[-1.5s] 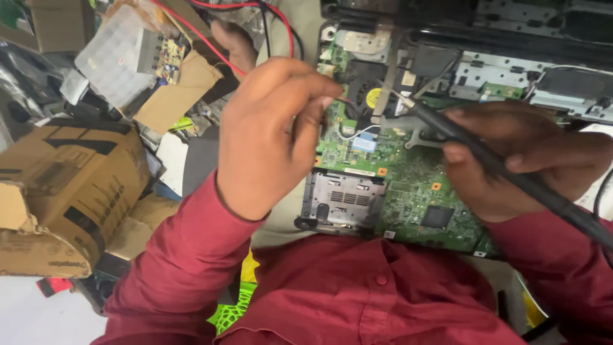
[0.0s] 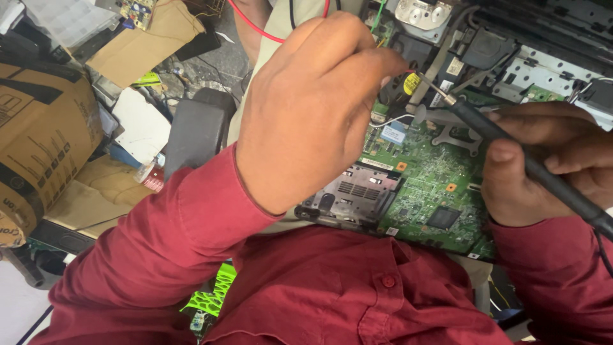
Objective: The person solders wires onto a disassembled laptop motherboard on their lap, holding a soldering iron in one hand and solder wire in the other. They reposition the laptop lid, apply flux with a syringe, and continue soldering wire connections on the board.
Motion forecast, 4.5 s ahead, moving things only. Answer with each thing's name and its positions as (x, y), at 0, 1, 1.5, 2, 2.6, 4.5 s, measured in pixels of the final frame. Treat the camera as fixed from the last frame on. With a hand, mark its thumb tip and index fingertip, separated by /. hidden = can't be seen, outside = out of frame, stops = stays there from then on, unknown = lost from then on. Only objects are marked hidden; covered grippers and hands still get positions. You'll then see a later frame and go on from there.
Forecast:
black soldering iron: (522, 158) (495, 169) (444, 176) (454, 171) (435, 151) (404, 142)
short red wire on a multicoloured connector: (408, 71) (362, 44) (358, 45) hidden hidden hidden
left hand: (360, 86)/(389, 73) (317, 56)/(319, 38) (315, 48)/(308, 43) (330, 47)/(321, 24) unknown
right hand: (490, 139)/(556, 139) (426, 128)/(453, 119) (398, 124)/(439, 127) (408, 136)/(447, 140) (404, 122)/(436, 136) (374, 114)/(392, 119)

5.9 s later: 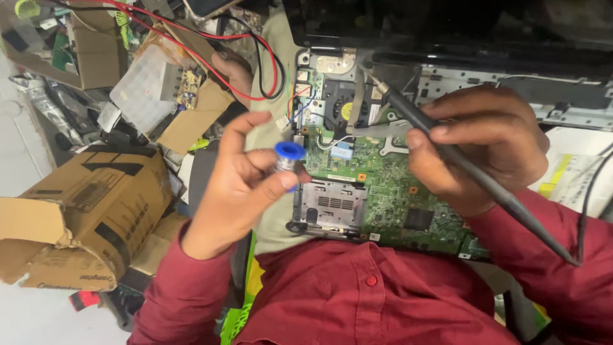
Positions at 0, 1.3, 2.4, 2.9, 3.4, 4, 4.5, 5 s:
black soldering iron: (458, 156) (443, 169) (457, 164) (434, 132) (408, 171) (401, 171) (400, 173) (391, 179)
blue spool of solder wire: (288, 166) (297, 199) (299, 195) (285, 184) (301, 176) (299, 173) (292, 173) (291, 172)
left hand: (291, 178)/(266, 117) (301, 151)/(313, 160) (302, 144)/(311, 156) (283, 130)/(293, 143) (295, 126)/(304, 127) (289, 126)/(299, 120) (280, 126)/(291, 123) (276, 131)/(288, 115)
right hand: (412, 132)/(446, 131) (416, 162)/(438, 141) (429, 158)/(459, 144) (391, 139)/(402, 123) (375, 148)/(384, 131) (386, 150)/(382, 132) (376, 150)/(374, 133) (376, 152)/(373, 136)

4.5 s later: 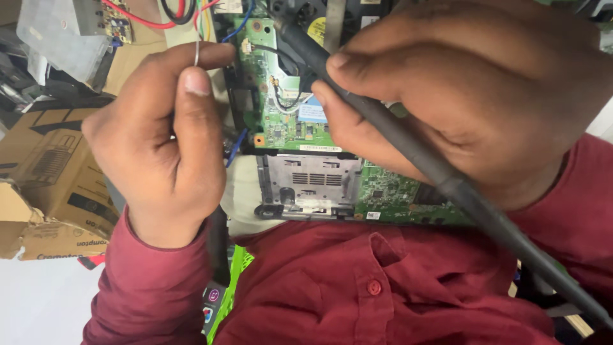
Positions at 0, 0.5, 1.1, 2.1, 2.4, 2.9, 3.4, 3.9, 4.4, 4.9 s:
black soldering iron: (402, 139) (388, 150) (376, 148) (376, 151) (381, 152) (377, 155) (372, 148) (379, 145) (394, 139) (401, 136)
blue spool of solder wire: (233, 147) (234, 143) (233, 141) (231, 140) (230, 141) (205, 142) (185, 133) (195, 119) (163, 127) (112, 136)
left hand: (191, 71)/(216, 61) (190, 80)/(210, 45) (198, 68)/(212, 42) (198, 67)/(211, 44) (192, 74)/(210, 44) (182, 76)/(171, 75) (199, 88)/(190, 94) (221, 60)/(213, 81) (197, 95)/(184, 106) (87, 114)/(61, 104)
right hand: (361, 98)/(356, 69) (362, 102)/(355, 76) (352, 108)/(348, 80) (351, 108)/(346, 81) (354, 112)/(350, 85) (344, 120)/(353, 94) (355, 104)/(359, 76) (322, 108)/(336, 64) (326, 102)/(334, 63) (338, 110)/(348, 61)

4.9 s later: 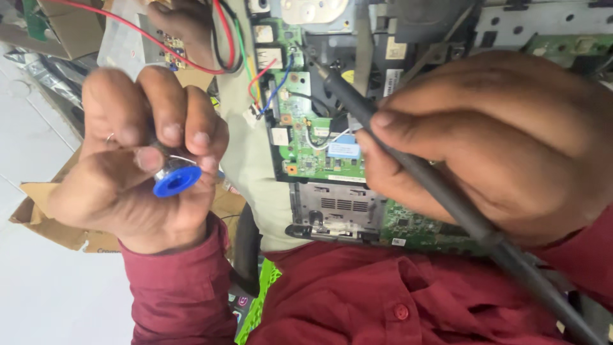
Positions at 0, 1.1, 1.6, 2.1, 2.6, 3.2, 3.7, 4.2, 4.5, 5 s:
blue spool of solder wire: (172, 172) (205, 118) (222, 125) (238, 133) stops
short red wire on a multicoloured connector: (257, 78) (274, 61) (287, 76) (286, 71) stops
left hand: (155, 156)/(136, 149) (266, 77)/(252, 94) (284, 95)/(271, 104) (292, 87)/(274, 105) (293, 84)/(273, 108) (292, 84)/(272, 109) (291, 85)/(271, 109) stops
right hand: (370, 152)/(379, 114) (375, 163)/(383, 128) (371, 156)/(371, 110) (371, 148)/(364, 101) (368, 151)/(360, 99) (366, 163)/(352, 105) (367, 165)/(352, 109) (380, 168)/(355, 107) (378, 170)/(350, 108) (366, 163)/(353, 109)

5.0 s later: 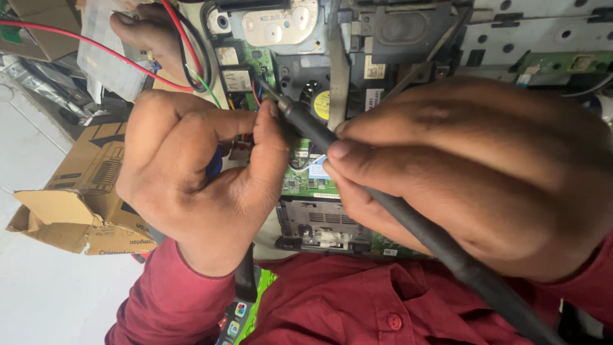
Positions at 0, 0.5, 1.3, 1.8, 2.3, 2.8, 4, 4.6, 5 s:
black soldering iron: (407, 216) (400, 216) (419, 214) (418, 215) (419, 218) (415, 217) (415, 217) (415, 217) (433, 224)
blue spool of solder wire: (214, 163) (215, 164) (216, 165) (215, 167) (216, 166) (215, 165) (216, 166) (217, 168) (204, 184)
short red wire on a multicoloured connector: (256, 95) (256, 94) (256, 94) (256, 94) (258, 95) (257, 95) (257, 96) (258, 98) (258, 124)
left hand: (263, 106)/(248, 131) (264, 106)/(249, 131) (265, 105)/(248, 133) (265, 105)/(249, 133) (268, 105)/(250, 133) (269, 104)/(250, 131) (268, 105)/(249, 132) (267, 109)/(249, 131) (255, 136)/(240, 136)
right hand: (346, 192)/(327, 141) (349, 197)/(330, 150) (363, 197)/(337, 139) (352, 185)/(333, 134) (350, 178)/(337, 134) (357, 181)/(342, 136) (352, 174)/(346, 139) (350, 177)/(344, 142) (358, 192)/(369, 152)

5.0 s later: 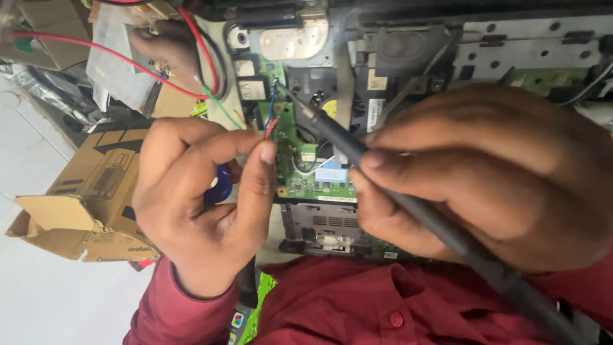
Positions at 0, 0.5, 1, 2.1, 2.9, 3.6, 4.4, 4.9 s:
black soldering iron: (431, 218) (438, 215) (417, 222) (415, 215) (399, 211) (394, 214) stops
blue spool of solder wire: (219, 184) (200, 171) (216, 199) (186, 154) stops
short red wire on a multicoloured connector: (270, 129) (246, 111) (201, 125) (243, 100) (248, 100) (247, 102) stops
left hand: (266, 141)/(254, 140) (239, 122)/(230, 134) (206, 146)/(208, 150) (233, 112)/(225, 124) (238, 112)/(224, 127) stops
right hand: (362, 192)/(373, 154) (372, 194)/(382, 151) (367, 182)/(381, 165) (363, 183)/(366, 154) (344, 199)/(352, 157) (338, 183)/(345, 143) (351, 189)/(346, 149) (346, 187)/(340, 143)

